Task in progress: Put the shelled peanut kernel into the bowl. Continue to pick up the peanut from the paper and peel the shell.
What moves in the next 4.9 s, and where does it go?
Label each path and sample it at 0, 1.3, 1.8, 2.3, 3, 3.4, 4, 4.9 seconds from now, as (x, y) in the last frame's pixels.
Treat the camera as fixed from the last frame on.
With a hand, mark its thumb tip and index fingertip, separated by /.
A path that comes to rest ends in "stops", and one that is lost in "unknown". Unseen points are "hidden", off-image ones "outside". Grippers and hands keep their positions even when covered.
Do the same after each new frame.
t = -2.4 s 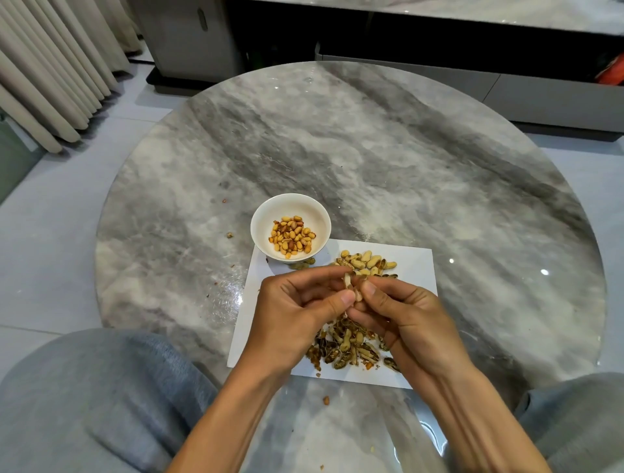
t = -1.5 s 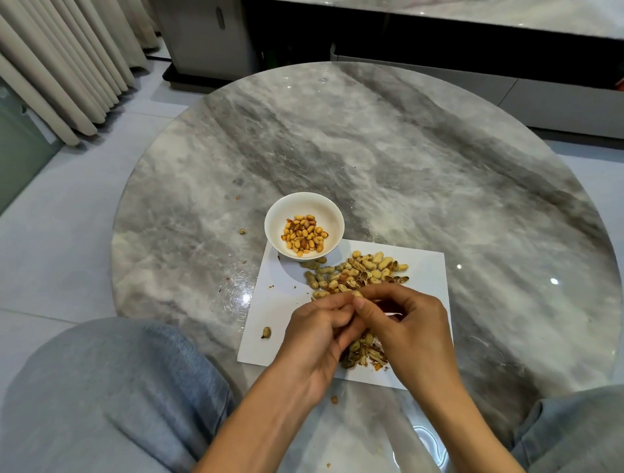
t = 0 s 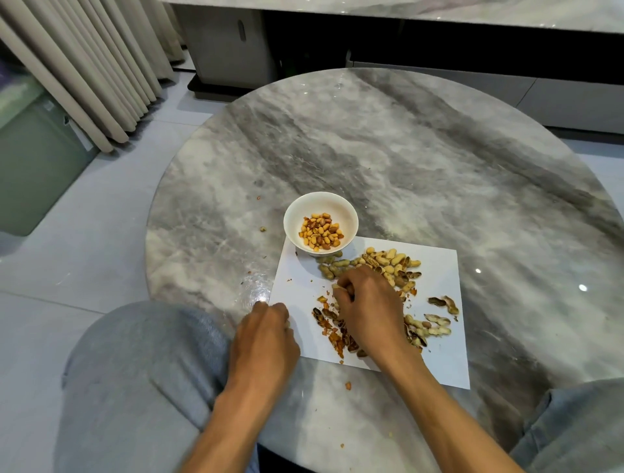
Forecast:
peanut in shell: hidden (381, 274) (380, 281) (368, 274) (365, 273) (358, 276) (362, 283) hidden
left hand: (281, 318)/(287, 316) (381, 293)/(384, 266) (381, 295)/(380, 267) (368, 279)/(368, 265) (354, 270)/(364, 265) (355, 278)/(370, 267) (364, 283)/(381, 272) (354, 293)/(376, 277)
right hand: (339, 284)/(341, 283) (378, 283)/(366, 275) (381, 293)/(371, 293) (366, 293)/(363, 274) (371, 280)/(362, 272) (371, 279)/(367, 271) (368, 291)/(365, 284) (359, 307)/(355, 305)

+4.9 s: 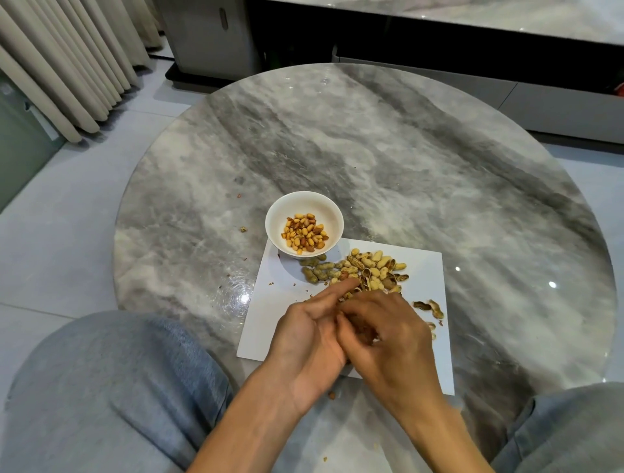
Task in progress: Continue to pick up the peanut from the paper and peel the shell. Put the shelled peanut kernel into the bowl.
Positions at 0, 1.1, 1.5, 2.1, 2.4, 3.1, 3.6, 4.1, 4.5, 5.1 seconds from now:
peanut kernel: hidden hidden hidden hidden (370, 294) (363, 301) (358, 307) (343, 302) hidden hidden
left hand: (339, 299)/(362, 283) (357, 301)/(360, 290) (347, 301)/(353, 298) (347, 300)/(353, 287) (311, 286)/(328, 282) (313, 279)/(340, 273) (360, 316)/(370, 296) (336, 300)/(345, 294) (308, 214)/(305, 198) (309, 280)/(315, 257)
right hand: (344, 315)/(340, 313) (364, 296)/(353, 289) (371, 295)/(366, 283) (365, 301)/(352, 292) (378, 264)/(350, 263) (331, 310)/(323, 317) (363, 303)/(349, 319) (351, 310)/(340, 306) (342, 304)/(340, 314) (372, 269)/(358, 250)

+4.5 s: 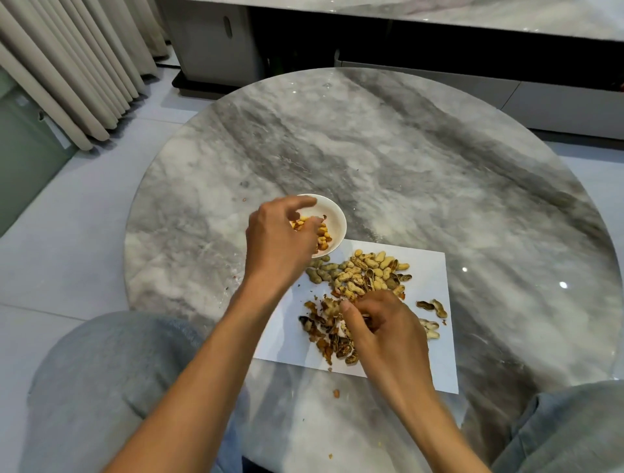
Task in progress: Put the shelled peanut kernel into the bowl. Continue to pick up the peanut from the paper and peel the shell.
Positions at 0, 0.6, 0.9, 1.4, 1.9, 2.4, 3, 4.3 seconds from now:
peanut in shell: hidden hidden hidden hidden hidden (341, 282) (359, 273) (366, 270)
left hand: (311, 216)/(308, 201) (313, 281)/(318, 258) (323, 284)/(321, 260) (341, 319)/(344, 302) (333, 309)/(341, 297) (343, 286)/(342, 271) (357, 282)/(359, 261) (365, 286)/(367, 258)
right hand: (346, 304)/(343, 313) (375, 269)/(361, 251) (373, 276)/(355, 257) (387, 326)/(368, 312) (377, 292)/(382, 293) (360, 289)/(361, 266) (367, 275)/(350, 270) (365, 275)/(352, 268)

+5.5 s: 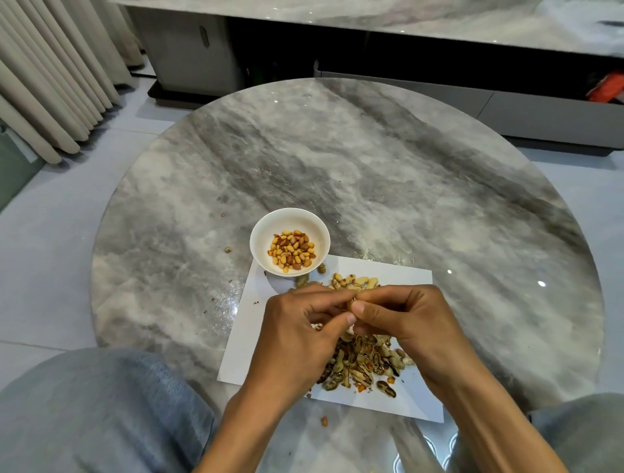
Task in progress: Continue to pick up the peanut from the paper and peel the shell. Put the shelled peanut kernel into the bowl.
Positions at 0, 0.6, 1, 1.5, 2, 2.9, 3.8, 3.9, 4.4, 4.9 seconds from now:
peanut in shell: (351, 305) (353, 292) (356, 295) (347, 302) hidden hidden hidden hidden hidden hidden
peanut in shell: hidden hidden hidden hidden hidden (319, 292) (341, 301) (341, 298) (344, 306) (350, 301)
left hand: (353, 313)/(361, 283) (348, 304)/(348, 277) (344, 301)/(357, 283) (343, 305)/(353, 287) (308, 308)/(309, 298) (318, 307)/(316, 290) (337, 310)/(339, 292) (342, 312)/(343, 289) (348, 321)/(348, 291) (339, 310)/(343, 280)
right hand: (352, 308)/(349, 303) (360, 291)/(355, 289) (361, 290)/(338, 297) (344, 313)/(331, 303) (353, 211)/(325, 213) (337, 302)/(329, 294) (340, 309)/(331, 299) (342, 307)/(334, 295) (350, 308)/(342, 302) (360, 289)/(337, 296)

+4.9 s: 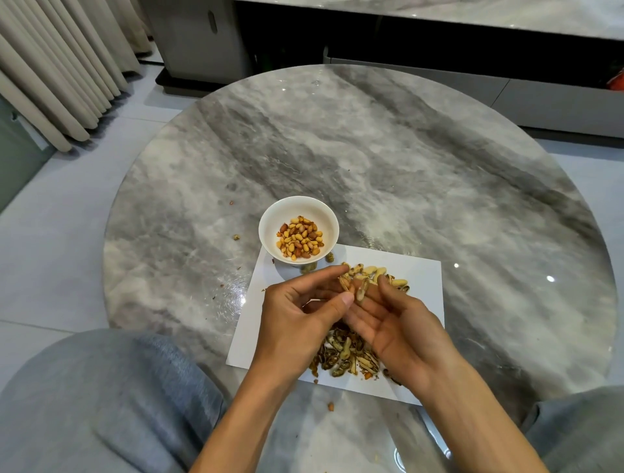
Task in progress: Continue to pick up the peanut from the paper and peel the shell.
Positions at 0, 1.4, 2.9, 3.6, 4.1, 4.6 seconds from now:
peanut in shell: hidden hidden (333, 289) (351, 287) stops
left hand: (348, 297)/(352, 268) (300, 297)/(296, 283) (333, 288)/(332, 275) (348, 291)/(355, 275) (360, 281)/(363, 269) (352, 294)/(360, 271)
right hand: (369, 277)/(346, 284) (340, 179)/(320, 191) (352, 292)/(345, 287) (352, 289)/(335, 288) (349, 288)/(339, 275) (355, 290)/(350, 280)

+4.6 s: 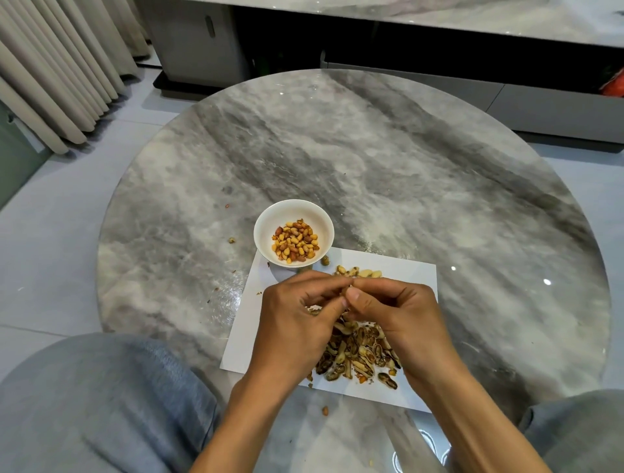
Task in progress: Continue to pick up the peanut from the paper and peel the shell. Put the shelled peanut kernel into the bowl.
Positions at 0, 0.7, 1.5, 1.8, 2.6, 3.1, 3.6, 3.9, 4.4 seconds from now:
left hand: (346, 297)/(354, 275) (338, 285)/(339, 264) (323, 300)/(327, 281) (312, 285)/(335, 285) (311, 284)/(341, 292) (309, 290)/(321, 281) (301, 295)/(310, 277) (314, 291)/(313, 289) (336, 291)/(342, 275)
right hand: (349, 293)/(344, 283) (358, 284)/(349, 277) (343, 297)/(341, 282) (346, 297)/(340, 280) (338, 308)/(338, 303) (319, 237)/(315, 224) (357, 287)/(349, 285) (350, 290)/(343, 287) (346, 305)/(344, 282)

